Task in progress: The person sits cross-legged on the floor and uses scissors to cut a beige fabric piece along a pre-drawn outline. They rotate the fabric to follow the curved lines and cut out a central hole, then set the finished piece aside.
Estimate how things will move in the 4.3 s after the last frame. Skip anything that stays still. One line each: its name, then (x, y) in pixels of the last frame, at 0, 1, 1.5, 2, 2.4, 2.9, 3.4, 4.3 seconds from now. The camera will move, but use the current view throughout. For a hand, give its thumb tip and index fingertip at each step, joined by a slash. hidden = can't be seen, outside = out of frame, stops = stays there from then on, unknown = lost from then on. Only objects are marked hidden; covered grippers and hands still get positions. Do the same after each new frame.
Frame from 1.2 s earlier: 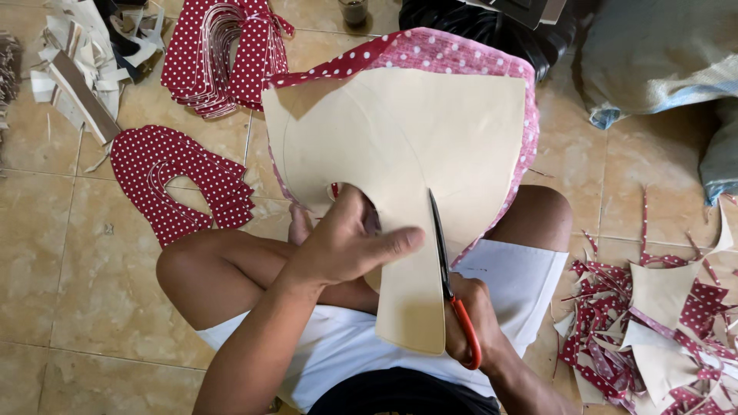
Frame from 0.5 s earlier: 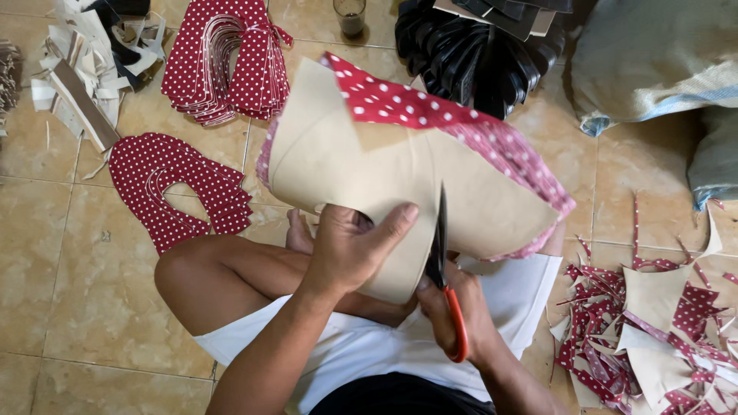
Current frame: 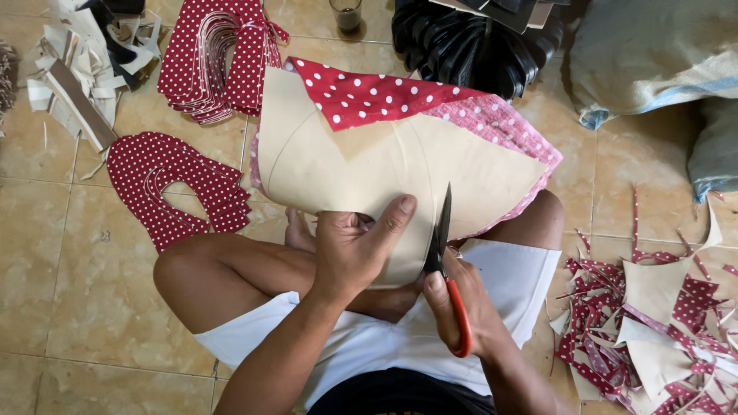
red-handled scissors: (442, 267) (447, 271) (615, 231) (548, 212) (506, 273) (454, 261) (457, 289) (462, 289)
beige fabric piece with red polka-dot backing: (381, 173) (362, 180) (351, 184) (394, 221) (346, 172) (376, 205) (376, 223) (373, 232)
left hand: (407, 203)/(406, 207) (388, 211)/(391, 209) (382, 226)/(384, 210) (424, 271)/(422, 244) (373, 211)/(372, 194) (403, 248)/(406, 231) (382, 265)/(388, 242) (373, 257)/(380, 237)
right hand: (430, 271)/(421, 263) (433, 278)/(438, 301) (587, 227)/(545, 252) (494, 206)/(531, 193) (490, 264)/(476, 276) (445, 265)/(423, 254) (448, 294)/(443, 306) (459, 299)/(456, 314)

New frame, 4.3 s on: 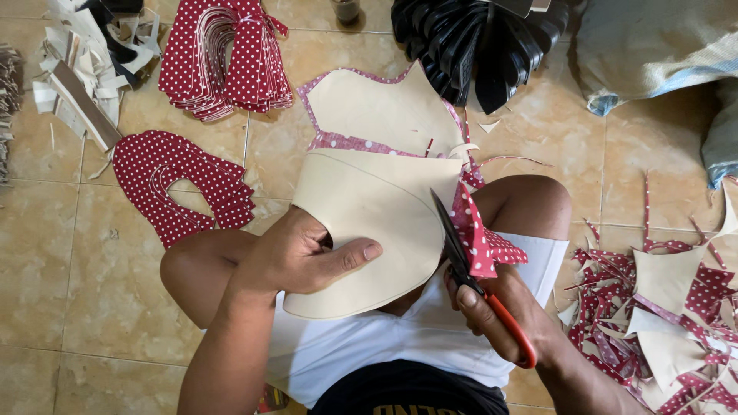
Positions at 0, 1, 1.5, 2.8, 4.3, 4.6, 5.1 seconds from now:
red-handled scissors: (470, 280) (465, 292) (452, 287) (442, 283) (463, 290) (469, 293) (475, 253)
beige fabric piece with red polka-dot backing: (375, 225) (357, 211) (346, 198) (366, 182) (375, 245) (375, 256) (423, 245)
left hand: (375, 250)/(382, 229) (385, 230)/(381, 216) (390, 229)/(387, 215) (401, 219)/(371, 160) (388, 270)/(403, 246) (389, 273)/(404, 248) (439, 268)/(438, 227)
right hand: (467, 291)/(464, 306) (456, 303)/(445, 293) (448, 301)/(443, 295) (426, 282)/(438, 308) (448, 296)/(437, 284) (455, 298)/(438, 287) (460, 265)/(450, 285)

